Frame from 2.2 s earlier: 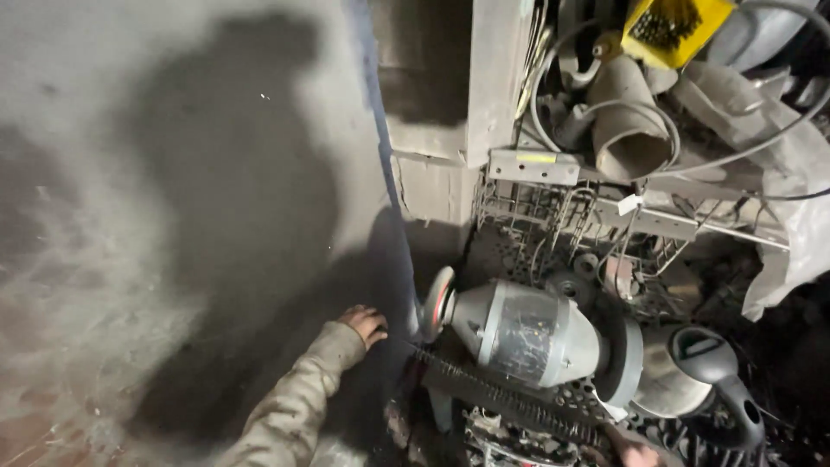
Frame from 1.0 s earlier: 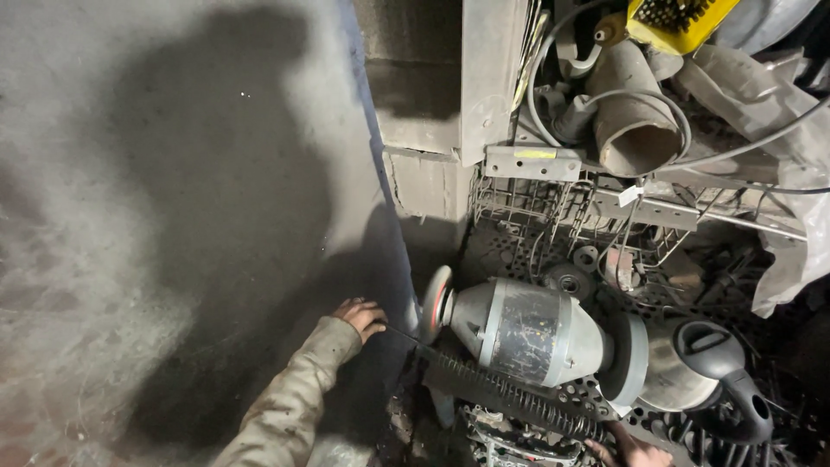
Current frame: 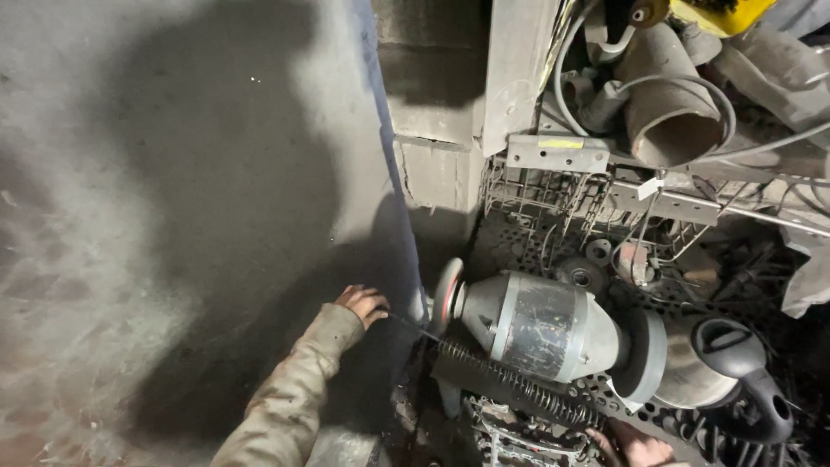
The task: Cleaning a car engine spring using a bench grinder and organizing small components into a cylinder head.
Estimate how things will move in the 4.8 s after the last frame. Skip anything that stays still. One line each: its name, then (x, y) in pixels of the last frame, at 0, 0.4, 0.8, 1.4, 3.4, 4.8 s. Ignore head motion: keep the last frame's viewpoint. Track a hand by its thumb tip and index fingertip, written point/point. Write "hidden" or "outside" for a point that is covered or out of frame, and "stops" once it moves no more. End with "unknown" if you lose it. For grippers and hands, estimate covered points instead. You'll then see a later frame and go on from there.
long thin metal rod: (571, 410) (588, 425) (592, 428) (573, 417) (544, 430) (567, 438)
bunch of coil valve springs: (519, 384) (539, 397) (540, 400) (518, 389) (484, 388) (491, 387)
left hand: (383, 317)/(384, 305) (395, 323)/(395, 311) (395, 328)/(394, 317) (381, 317)/(382, 308) (386, 316)/(394, 306) (408, 304)/(400, 307)
right hand: (591, 430)/(604, 416) (606, 440)/(625, 426) (605, 449)/(622, 418) (590, 438)/(606, 421) unknown

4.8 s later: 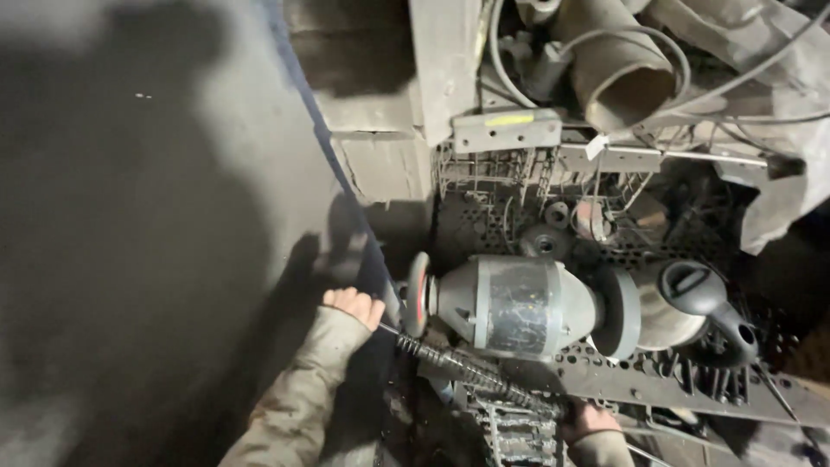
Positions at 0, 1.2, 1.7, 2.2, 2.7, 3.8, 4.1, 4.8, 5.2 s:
long thin metal rod: (558, 407) (554, 392) (545, 389) (533, 419) (528, 395) (503, 378) (490, 373) (473, 377) (460, 370)
bunch of coil valve springs: (477, 374) (470, 366) (462, 357) (446, 381) (447, 360) (421, 346) (410, 342) (401, 342) (393, 340)
left hand: (377, 310)/(369, 314) (383, 309)/(370, 318) (373, 303)/(375, 294) (358, 300)/(363, 288) (348, 294)/(354, 282) (336, 282)/(333, 284) (331, 268)/(320, 281) (329, 275)/(324, 274) (330, 271)/(319, 273)
right hand: (562, 423)/(569, 399) (553, 405)/(557, 377) (543, 394)/(545, 373) (537, 402)/(551, 386) (531, 402)/(532, 377) (504, 388)/(509, 367) (491, 381)/(498, 361) (474, 386)/(481, 359) (461, 377)/(477, 359)

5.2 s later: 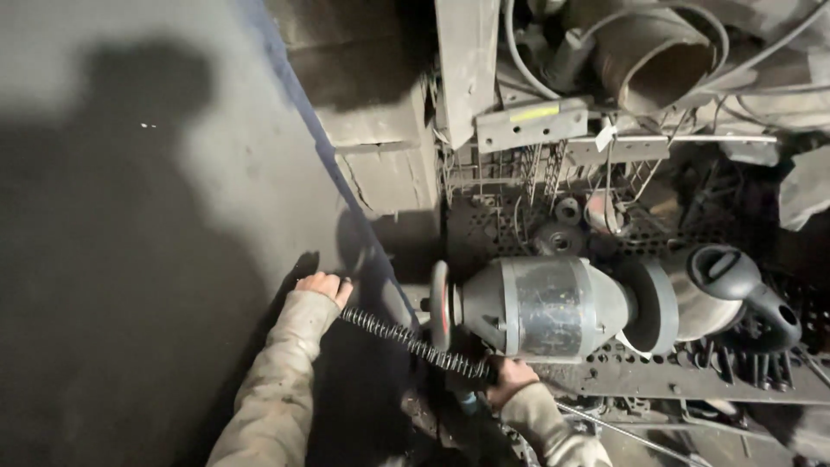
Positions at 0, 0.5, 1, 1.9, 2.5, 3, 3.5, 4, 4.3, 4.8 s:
long thin metal rod: (490, 372) (551, 415) outside outside outside outside outside (748, 457) (560, 378) (481, 418)
bunch of coil valve springs: (418, 348) (457, 384) outside outside outside outside outside outside outside outside
left hand: (348, 283)/(337, 286) (367, 320)/(359, 309) (420, 431)/(407, 452) outside outside outside outside outside outside outside
right hand: (490, 380)/(504, 360) (548, 421)/(549, 397) outside/(642, 460) outside outside outside outside outside outside outside

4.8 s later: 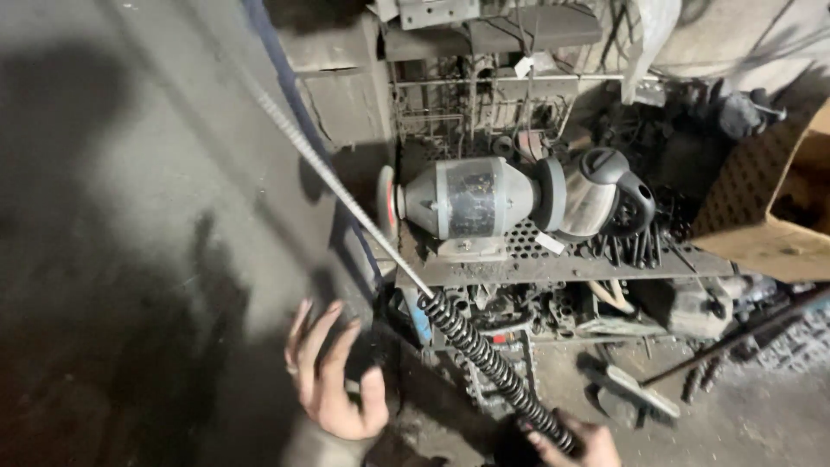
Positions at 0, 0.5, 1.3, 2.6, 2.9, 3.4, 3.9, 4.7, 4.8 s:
long thin metal rod: (418, 283) (432, 318) (613, 315) (500, 279) (497, 279) (490, 279) (490, 275) (470, 266) (468, 268)
bunch of coil valve springs: (495, 370) (531, 368) (535, 322) (456, 268) (455, 269) (464, 274) (464, 270) (434, 259) (433, 261)
left hand: (380, 347)/(356, 297) (416, 273)/(404, 282) (431, 304)/(417, 321) (359, 247)/(358, 238) (364, 247)/(364, 241) (346, 252)/(361, 252) (350, 244)/(359, 239) (339, 238)/(337, 231) (333, 239)/(336, 233)
right hand: (536, 433)/(540, 412) (591, 417)/(611, 395) (636, 327)/(638, 301) (541, 284)/(546, 290) (527, 299)/(541, 284) (527, 294)/(545, 286) (526, 292)/(548, 286) (503, 284)/(520, 279) (502, 286)/(517, 278)

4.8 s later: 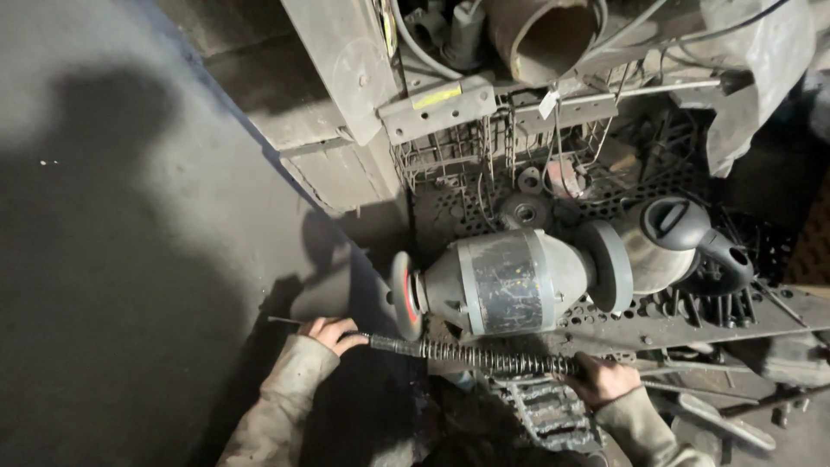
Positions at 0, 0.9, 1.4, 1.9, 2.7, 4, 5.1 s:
long thin metal rod: (519, 363) (485, 357) (465, 355) (440, 356) (448, 388) outside hidden
bunch of coil valve springs: (475, 357) (442, 350) (433, 352) (420, 353) (434, 391) outside hidden
left hand: (355, 346)/(357, 335) (329, 338)/(328, 327) (326, 329)/(317, 316) (314, 335)/(303, 324) (283, 419)/(280, 406) outside unknown
right hand: (562, 377)/(579, 362) (531, 369)/(540, 349) (503, 369)/(513, 343) (496, 372)/(510, 349) (504, 377)/(500, 334) outside unknown

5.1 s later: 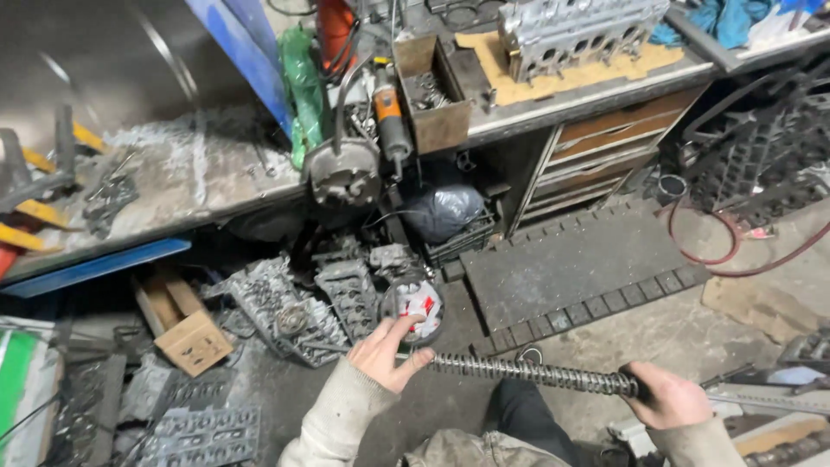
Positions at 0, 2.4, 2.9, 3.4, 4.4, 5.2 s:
long thin metal rod: (584, 380) outside outside outside outside outside
bunch of coil valve springs: (532, 372) outside outside outside outside outside
left hand: (430, 351)/(422, 329) (539, 1)/outside (531, 13)/(521, 2) (530, 15)/(525, 7) (531, 9)/(526, 2) (534, 19)/(534, 9)

